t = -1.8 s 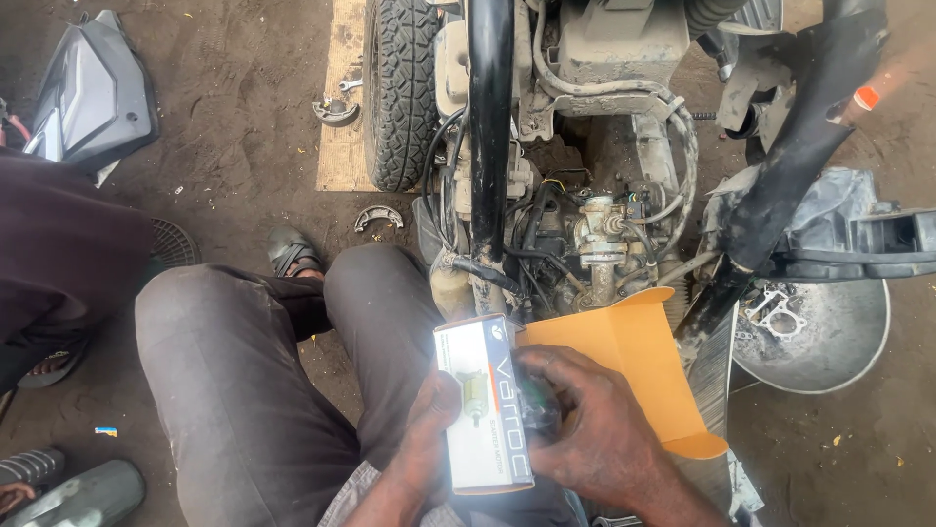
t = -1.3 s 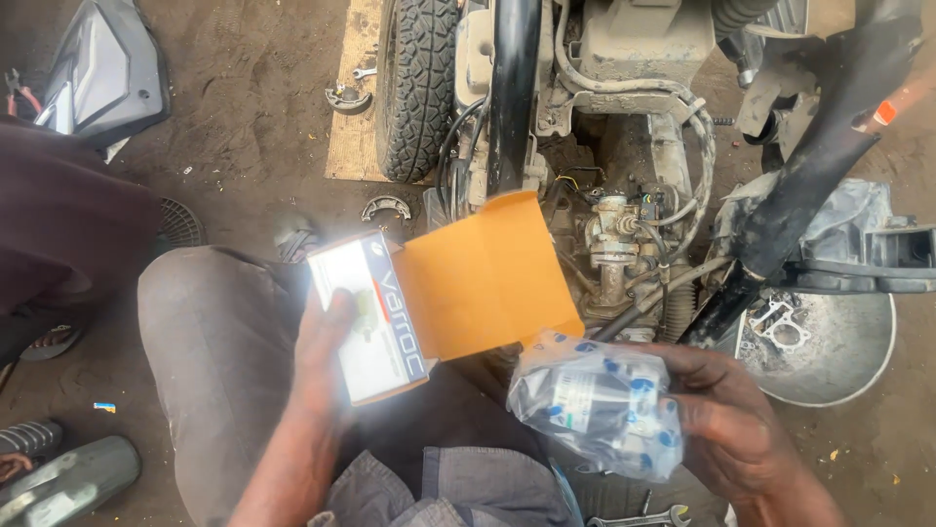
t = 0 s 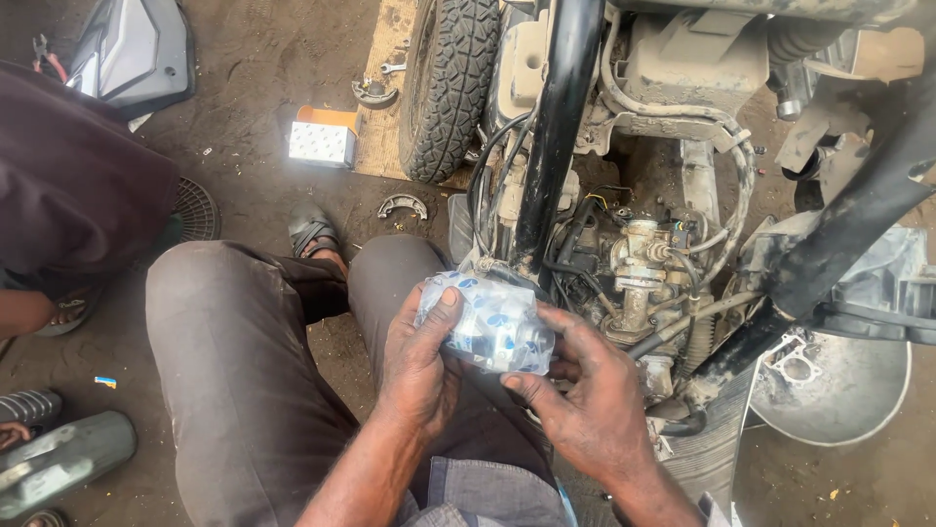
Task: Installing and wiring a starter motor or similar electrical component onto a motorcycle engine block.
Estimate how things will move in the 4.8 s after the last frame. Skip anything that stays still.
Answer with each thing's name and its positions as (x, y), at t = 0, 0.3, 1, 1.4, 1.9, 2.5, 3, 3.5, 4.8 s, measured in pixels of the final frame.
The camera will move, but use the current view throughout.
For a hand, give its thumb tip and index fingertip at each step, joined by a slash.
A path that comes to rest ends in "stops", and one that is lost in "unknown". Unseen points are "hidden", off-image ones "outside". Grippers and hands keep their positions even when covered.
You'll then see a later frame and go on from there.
black and silver starter motor: (490, 328) (497, 330) (544, 350) (587, 374) (531, 457) (463, 420) (459, 379) (492, 365) (463, 385)
clear plastic bag with blue print: (487, 322) (506, 330) (551, 339) (556, 369) (506, 442) (455, 425) (685, 336) outside outside
left hand: (446, 292)/(462, 284) (437, 289)/(467, 289) (469, 312)/(479, 311) (482, 399)/(478, 391) (481, 375)/(529, 377) (429, 371)/(488, 389) (430, 334)/(484, 353) (454, 330)/(499, 345) (439, 349)/(467, 378)
right hand: (509, 375)/(537, 310) (571, 343)/(564, 321) (576, 341)/(570, 297) (582, 373)/(594, 320) (543, 467)/(542, 390) (533, 445)/(528, 420) (866, 336)/(834, 337) (619, 430)/(621, 384) (626, 479)/(627, 468)

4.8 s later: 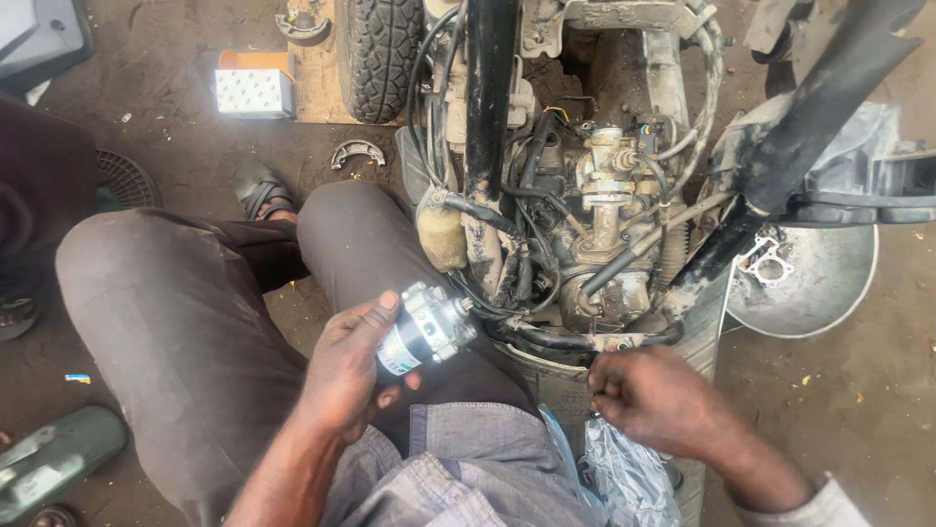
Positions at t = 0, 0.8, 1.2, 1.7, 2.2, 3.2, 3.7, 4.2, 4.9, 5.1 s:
black and silver starter motor: (421, 329) (487, 325) (510, 335) (619, 338) (641, 332) (618, 342) (591, 346) (572, 353) (582, 326) (582, 321)
black cable with terminal: (544, 126) (544, 126) (544, 126) (544, 126) (542, 153) (537, 230) (488, 180) (529, 211) (574, 198) (578, 201)
left hand: (389, 294)/(425, 321) (472, 317)/(464, 300) (523, 329)/(489, 301) (591, 321)/(587, 310) (607, 108)/(597, 85) (515, 309)/(557, 298) (484, 256)/(492, 196) (535, 266)/(545, 235) (588, 260)/(584, 252) (590, 258)/(588, 252)
right hand: (600, 400)/(601, 389) (562, 351)/(561, 338) (561, 334)/(564, 329) (606, 333)/(623, 275) (621, 348)/(656, 278) (599, 346)/(632, 288) (582, 333)/(595, 283) (577, 378)/(583, 280) (571, 329)/(581, 288) (563, 336)/(600, 286)

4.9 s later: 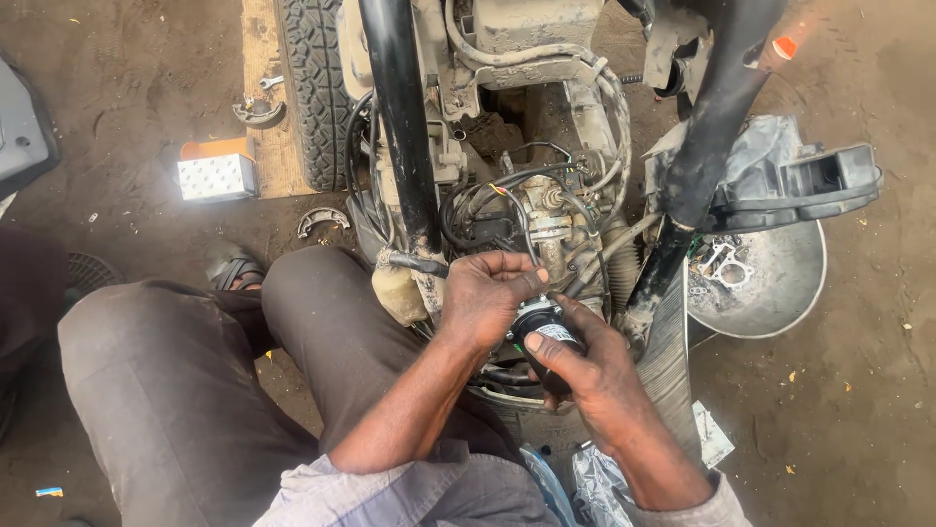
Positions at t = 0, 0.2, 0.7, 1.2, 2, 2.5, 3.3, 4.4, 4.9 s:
black and silver starter motor: (547, 337) (547, 333) (556, 325) (554, 323) (553, 321) (529, 325) (535, 322) hidden (516, 328)
black cable with terminal: (522, 222) (527, 225) (532, 224) (535, 222) (537, 224) (505, 222) (510, 216) hidden (496, 231)
left hand: (544, 276)/(541, 269) (546, 274)/(545, 269) (548, 270)/(551, 271) (546, 270)/(554, 270) (536, 291)/(546, 265) (521, 288)/(527, 263) (528, 285)/(533, 261) unknown
right hand: (533, 339)/(545, 303) (527, 348)/(563, 299) (538, 332)/(557, 295) (545, 322)/(559, 302) (534, 328)/(565, 295) outside (729, 294)/(722, 293) (665, 321)/(677, 319) (680, 319)/(687, 325)

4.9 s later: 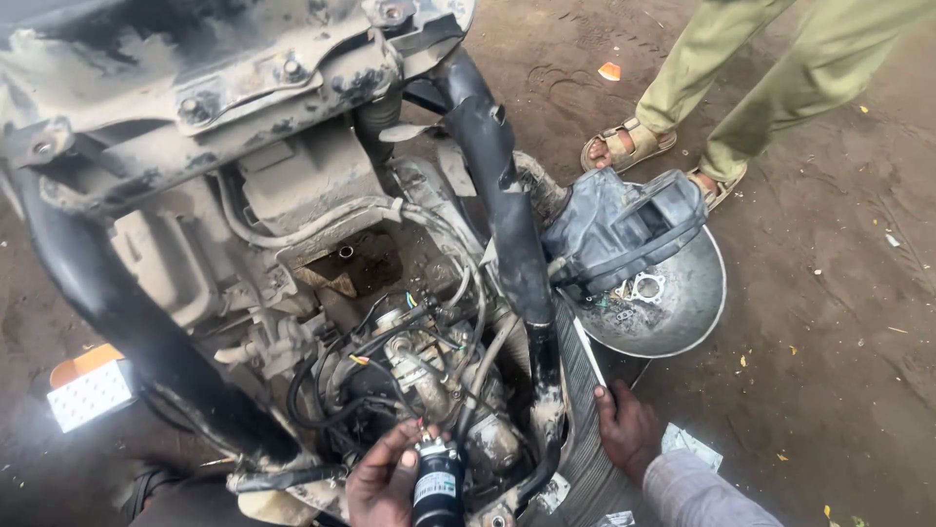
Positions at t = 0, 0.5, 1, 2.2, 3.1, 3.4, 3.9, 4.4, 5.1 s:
black and silver starter motor: (437, 486) (454, 515) (450, 525) (438, 509) (434, 503) (437, 504) (437, 498) (432, 495) (427, 497)
black cable with terminal: (392, 381) (397, 395) (400, 399) (387, 390) (387, 384) (387, 382) (385, 380) (383, 376) (374, 375)
left hand: (416, 453)/(418, 423) (422, 476)/(424, 443) (424, 480)/(428, 448) (410, 469)/(413, 435) (411, 461)/(413, 428) (411, 460)/(413, 430) (413, 456)/(412, 423) (409, 451)/(408, 421) (404, 451)/(404, 422)
right hand: (600, 389)/(614, 383) (610, 396)/(623, 386) (610, 403)/(616, 401) (599, 392)/(603, 396) (599, 390)/(605, 378) (561, 352)/(562, 340) (556, 344)/(557, 334) stops

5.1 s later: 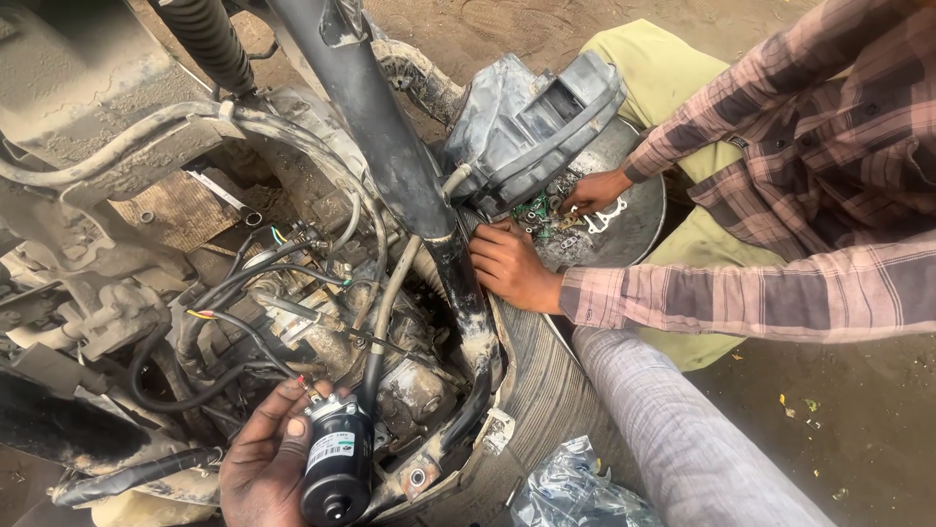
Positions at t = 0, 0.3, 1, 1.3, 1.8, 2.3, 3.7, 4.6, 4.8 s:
black and silver starter motor: (338, 463) (335, 461) (337, 458) (333, 452) (329, 454) (332, 452) (337, 469) (354, 459) (368, 464)
black cable with terminal: (252, 335) (250, 334) (252, 332) (249, 338) (243, 342) (248, 335) (255, 346) (276, 335) (271, 342)
left hand: (302, 417)/(302, 384) (301, 416)/(302, 385) (301, 416)/(301, 383) (296, 420)/(301, 386) (290, 421)/(297, 390) (298, 417)/(304, 385) (302, 426)/(299, 390) (317, 417)/(318, 381) (321, 421)/(317, 383)
right hand: (484, 270)/(482, 261) (480, 267)/(482, 260) (483, 269)/(482, 259) (480, 265)/(482, 258) (466, 271)/(477, 269) (485, 254)/(490, 265) (485, 278)/(486, 271) (497, 425)/(493, 405) outside/(390, 421)

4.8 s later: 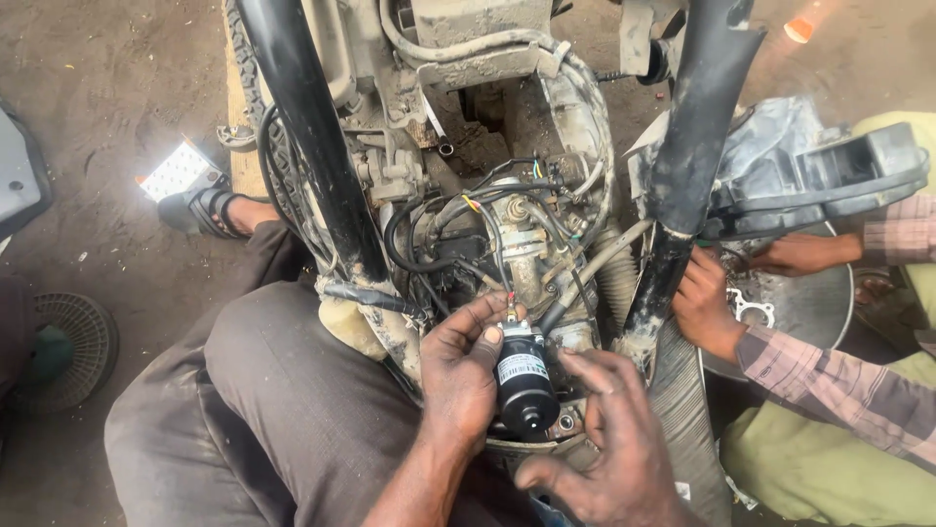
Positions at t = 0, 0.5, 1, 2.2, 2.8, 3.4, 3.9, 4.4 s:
black and silver starter motor: (524, 384) (542, 391) (550, 373) (555, 352) (548, 341) (539, 334) (531, 331) (522, 329)
black cable with terminal: (496, 246) (494, 257) (497, 235) (507, 226) (499, 215) (502, 222) (494, 206) (485, 205)
left hand: (502, 329)/(512, 298) (505, 333)/(513, 299) (521, 275)/(535, 260) (540, 269)/(541, 274) (532, 257)/(531, 254) (530, 258)/(531, 257) (528, 254)/(527, 244) (521, 254)/(520, 242)
right hand: (532, 455)/(575, 358) (515, 415)/(542, 353) (518, 400)/(562, 343) (518, 382)/(562, 320) (510, 373)/(552, 312) (498, 372)/(543, 314) (725, 307)/(724, 297) (768, 257)/(756, 262)

